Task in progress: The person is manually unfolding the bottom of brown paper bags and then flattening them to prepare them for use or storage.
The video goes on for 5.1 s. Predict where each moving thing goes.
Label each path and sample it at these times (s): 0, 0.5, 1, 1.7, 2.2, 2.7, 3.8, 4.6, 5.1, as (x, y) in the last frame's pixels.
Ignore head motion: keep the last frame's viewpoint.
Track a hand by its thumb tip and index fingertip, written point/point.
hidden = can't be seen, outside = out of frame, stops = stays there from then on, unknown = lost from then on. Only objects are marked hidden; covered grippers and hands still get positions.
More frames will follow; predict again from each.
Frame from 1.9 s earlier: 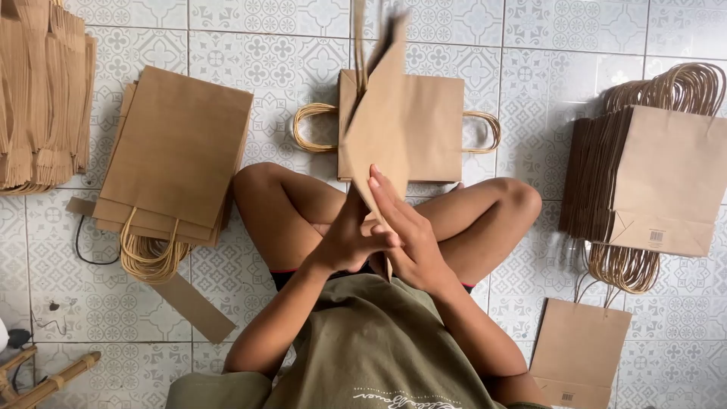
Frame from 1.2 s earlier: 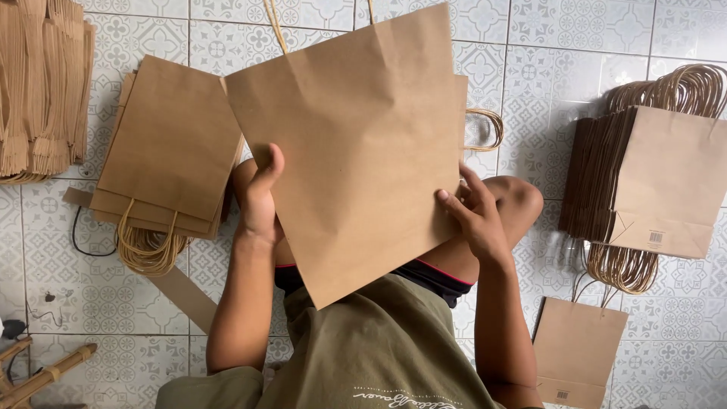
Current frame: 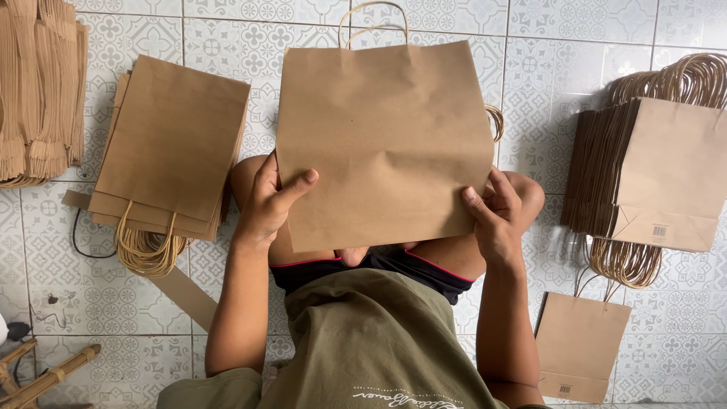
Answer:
brown paper bag with handles: (384, 148) (384, 150) (372, 150) (448, 159) (412, 185) (387, 129) (415, 93) (412, 99) (413, 102)
left hand: (315, 175)/(303, 154) (330, 217)/(313, 179) (295, 168)/(299, 172) (417, 261)/(430, 227) (333, 189)/(323, 163) (320, 140)/(301, 123) (356, 121)/(335, 98) (361, 118)/(338, 114) (360, 108)/(350, 125)
right hand: (466, 192)/(476, 158) (459, 202)/(478, 162) (470, 188)/(458, 183) (479, 150)/(489, 125) (494, 187)/(494, 178) (524, 122)/(516, 124) (502, 96)/(512, 87) (457, 106)/(466, 108) (453, 100)/(470, 110)

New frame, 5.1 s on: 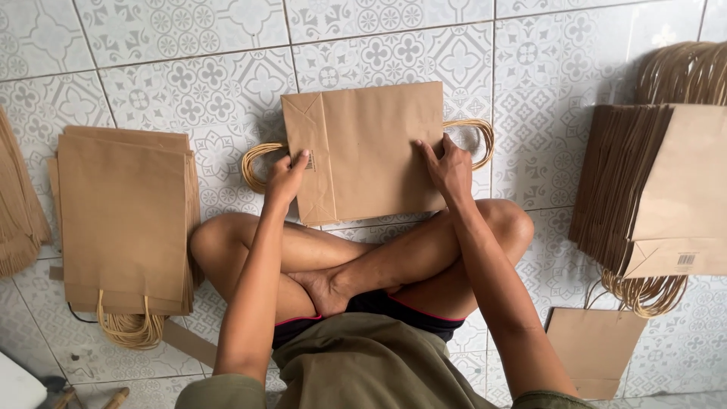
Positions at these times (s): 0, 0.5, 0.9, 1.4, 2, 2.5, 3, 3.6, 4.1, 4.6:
brown paper bag with handles: (367, 152) (368, 150) (363, 146) (374, 152) (378, 141) (388, 148) (410, 151) stops
brown paper bag with handles: (123, 216) (123, 216) (123, 216) (123, 216) (123, 216) (123, 216) (123, 216) (173, 240) (183, 230) (178, 299)
left hand: (309, 154)/(304, 166) (311, 156)/(304, 171) (293, 182)/(263, 160) (292, 232)/(323, 222) (295, 213)/(319, 210) (307, 212)/(331, 207) (294, 231)/(330, 228) (178, 342)/(181, 326) (178, 333)/(179, 316) outside
right hand: (417, 141)/(443, 138) (411, 148)/(439, 142) (426, 138)/(450, 131) (287, 118)/(298, 87) (269, 117)/(292, 100) (269, 119)/(300, 107) (248, 124)/(275, 100) (180, 200)/(188, 174) (199, 220)/(197, 199) outside/(266, 401)

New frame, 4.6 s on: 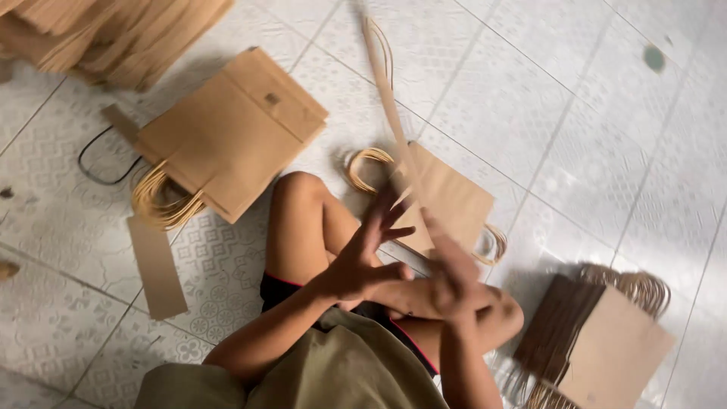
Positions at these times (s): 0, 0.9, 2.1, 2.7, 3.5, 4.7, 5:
brown paper bag with handles: (400, 142) (440, 256) (490, 257) (500, 271) (507, 254) (517, 225) (487, 267)
left hand: (419, 274)/(397, 183) (464, 291)/(429, 301) (465, 260)/(456, 215) (463, 224)/(448, 223) (447, 261)/(453, 198) (431, 246)/(442, 201) (428, 214)/(431, 211)
right hand: (434, 258)/(425, 233) (520, 303)/(502, 276) (539, 319)/(571, 308) (548, 332)/(580, 326) (567, 313)/(588, 307) (602, 303)/(617, 293) (597, 302)/(606, 296)

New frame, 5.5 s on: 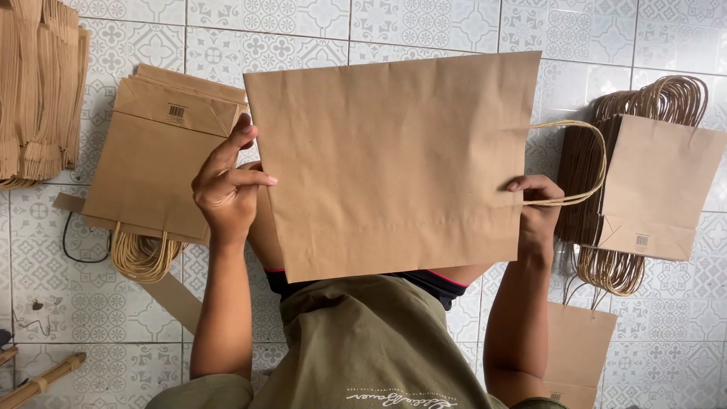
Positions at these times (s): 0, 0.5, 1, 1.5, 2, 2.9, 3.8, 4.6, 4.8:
brown paper bag with handles: (392, 168) (393, 183) (402, 137) (375, 143) (383, 127) (382, 131) (388, 130) stops
left hand: (271, 159)/(276, 180) (277, 151)/(278, 163) (296, 143)/(287, 147) (315, 134)/(306, 131) (336, 128)/(326, 120) (350, 122)/(331, 117) (348, 122)/(322, 99) (358, 135)/(353, 119) (358, 135)/(348, 114)
right hand: (500, 204)/(511, 189) (500, 190)/(507, 179) (488, 154)/(490, 169) (433, 136)/(449, 128) (444, 114)/(457, 108) (440, 113)/(452, 121) (432, 110)/(454, 113) (326, 93)/(334, 68) (335, 92)/(338, 65)

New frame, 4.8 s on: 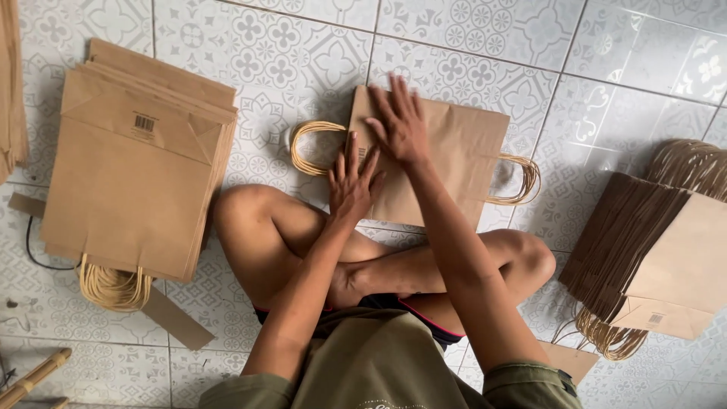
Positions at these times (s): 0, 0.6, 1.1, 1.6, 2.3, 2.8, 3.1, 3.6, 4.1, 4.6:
brown paper bag with handles: (133, 173) (133, 173) (133, 173) (133, 173) (133, 173) (133, 173) (133, 173) (133, 173) (141, 200) (136, 210)
left hand: (384, 174)/(375, 144) (386, 175)/(381, 145) (390, 178)/(385, 149) (390, 181)/(385, 151) (377, 169)/(359, 143) (373, 167)/(362, 147) (365, 183)/(350, 155) (160, 293)/(150, 280) (157, 303)/(147, 292) (150, 309)/(123, 301)
right hand: (364, 120)/(373, 83) (487, 134)/(513, 109) (381, 192)/(405, 163) (463, 176)/(500, 148) (496, 177)/(512, 170) (492, 182)/(515, 173) (506, 181)/(524, 172) (299, 146)/(300, 138) (200, 173)/(200, 153) (201, 189)/(202, 176)

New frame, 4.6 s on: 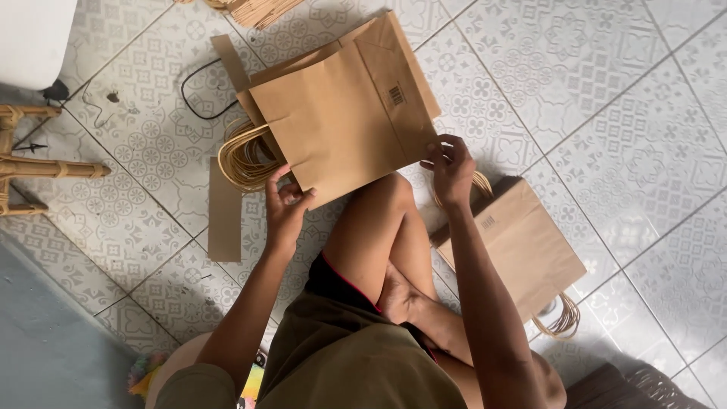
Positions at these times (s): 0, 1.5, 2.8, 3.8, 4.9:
brown paper bag with handles: (344, 116) outside (536, 406) (540, 390) (507, 374)
left hand: (316, 190)/(289, 166) outside outside outside/(550, 407) (465, 357)/(450, 356)
right hand: (434, 147)/(438, 140) outside outside outside outside

